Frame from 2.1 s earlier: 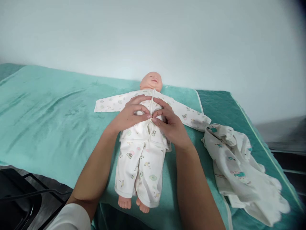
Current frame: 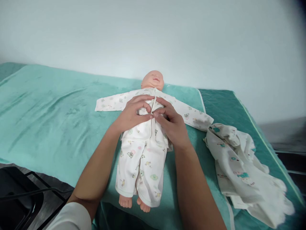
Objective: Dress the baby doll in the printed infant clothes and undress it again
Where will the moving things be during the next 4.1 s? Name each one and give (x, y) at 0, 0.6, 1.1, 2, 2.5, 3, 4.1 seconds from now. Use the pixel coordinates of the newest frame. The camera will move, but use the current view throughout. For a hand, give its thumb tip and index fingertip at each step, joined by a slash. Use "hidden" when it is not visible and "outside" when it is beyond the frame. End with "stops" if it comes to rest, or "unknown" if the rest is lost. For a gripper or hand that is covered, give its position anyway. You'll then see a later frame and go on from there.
white baby shirt with pastel print: (150, 118) (150, 117) (149, 116) (174, 113) (172, 111) (171, 111) (170, 104)
left hand: (154, 116)/(150, 116) (155, 115)/(154, 116) (137, 97)/(136, 99) (109, 96)/(105, 93) (127, 98)/(125, 96) (128, 98)/(128, 95) (116, 98)/(119, 95)
right hand: (152, 114)/(153, 116) (152, 113)/(155, 115) (163, 108)/(164, 111) (189, 103)/(188, 106) (183, 105)/(183, 108) (179, 106)/(181, 108) (134, 99)/(131, 98)

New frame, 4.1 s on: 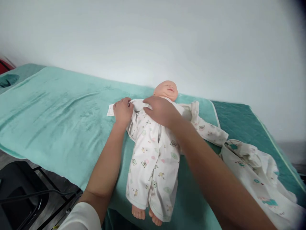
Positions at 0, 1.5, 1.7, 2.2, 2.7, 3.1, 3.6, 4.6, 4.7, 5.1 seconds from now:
baby doll: (159, 128) (162, 130) (161, 128) (161, 124) (155, 124) (152, 120) (150, 118) (157, 125) (156, 125) (160, 124)
white baby shirt with pastel print: (184, 115) (136, 129) (135, 127) (194, 136) (193, 139) (194, 134) (188, 134) (203, 138) stops
left hand: (129, 104)/(131, 101) (133, 108)/(136, 104) (127, 108)/(131, 104) (136, 110)/(142, 100) (192, 119)/(190, 118) (182, 116)/(184, 113) (181, 110)/(186, 107) (152, 105)/(151, 102) (155, 107)/(151, 104) (159, 110)/(151, 114)
right hand: (148, 108)/(145, 105) (148, 103)/(145, 104) (177, 105)/(170, 103) (198, 120)/(190, 114) (200, 119)/(194, 112) (203, 121)/(197, 114) (206, 123)/(204, 117) (175, 116)/(173, 109) (171, 114)/(170, 107) (161, 113)/(165, 117)

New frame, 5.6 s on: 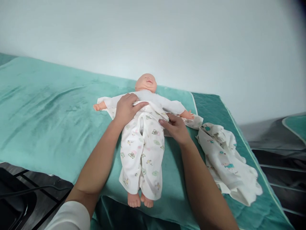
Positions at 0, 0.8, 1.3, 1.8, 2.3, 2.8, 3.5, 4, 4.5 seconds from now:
white baby pants with pastel print: (142, 147) (144, 152) (144, 150) (144, 142) (145, 146) (145, 148) (143, 153) (142, 165) outside
left hand: (147, 101)/(137, 107) (134, 131)/(129, 120) (135, 125)/(131, 115) (137, 117)/(134, 114) (136, 130)/(131, 128) (136, 131)/(131, 132) (129, 143)/(130, 142) (128, 167)/(129, 161) outside/(134, 227)
right hand: (159, 120)/(167, 126) (158, 130)/(162, 125) (155, 129)/(161, 132) (157, 123)/(158, 125) (160, 127)/(162, 132) (156, 130)/(162, 135) (151, 168)/(156, 159) (146, 181)/(153, 166) unknown

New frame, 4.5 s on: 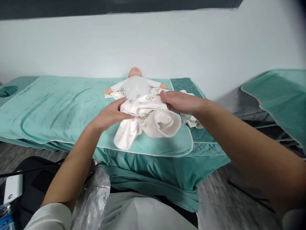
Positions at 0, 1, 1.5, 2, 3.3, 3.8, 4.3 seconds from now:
baby doll: (136, 88) (136, 88) (136, 88) (136, 88) (139, 92) (103, 82) (97, 86)
white baby pants with pastel print: (147, 118) (151, 125) (145, 119) (134, 116) (112, 106) stops
left hand: (136, 116)/(135, 108) (150, 102)/(141, 92) (149, 105)/(131, 101) (124, 73)/(117, 82) (137, 91)/(137, 93) (100, 85)/(102, 89) (90, 91)/(86, 92)

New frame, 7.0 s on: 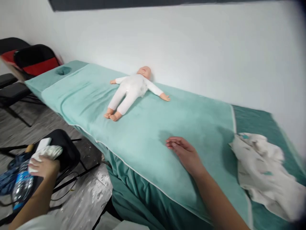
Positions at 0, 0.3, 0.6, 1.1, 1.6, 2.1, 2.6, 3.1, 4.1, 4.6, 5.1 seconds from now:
white baby shirt with teal print: (268, 182) (268, 182) (268, 182) (249, 159) (213, 137) (210, 138) (214, 136) (213, 134) (209, 131) stops
white baby pants with teal print: (256, 150) (256, 150) (256, 150) (248, 137) (250, 139) (251, 144) (245, 133) (270, 132) outside (271, 145) (261, 139)
right hand: (173, 143)/(170, 140) (203, 159)/(202, 152) (264, 171)/(277, 163) (250, 148)/(254, 149) (210, 120)/(218, 106) (203, 126)/(208, 116) (232, 125)/(238, 121) (280, 125)/(242, 111) outside (267, 140)/(285, 137) (259, 135)/(275, 134)

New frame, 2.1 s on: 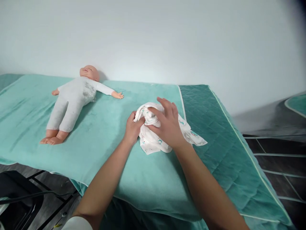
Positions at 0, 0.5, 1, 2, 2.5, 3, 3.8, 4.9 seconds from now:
white baby shirt with teal print: (154, 134) (154, 133) (154, 130) (152, 127) (154, 127) (153, 127) (130, 157) (145, 166)
white baby pants with teal print: (184, 130) (177, 122) (191, 116) (229, 104) (207, 118) (199, 116) (198, 123) (198, 123)
left hand: (147, 116)/(143, 115) (135, 111)/(135, 116) (152, 123)/(146, 121) (129, 111)/(126, 114) (132, 112)/(128, 114) (131, 112)/(128, 115) (125, 133)/(123, 127) (89, 123)/(93, 121)
right hand: (148, 123)/(147, 111) (165, 116)/(171, 111) (194, 109)/(169, 100) (223, 105)/(253, 95) (203, 116)/(213, 109) (195, 114)/(206, 109) (138, 128)/(142, 129) (212, 127)/(200, 122)

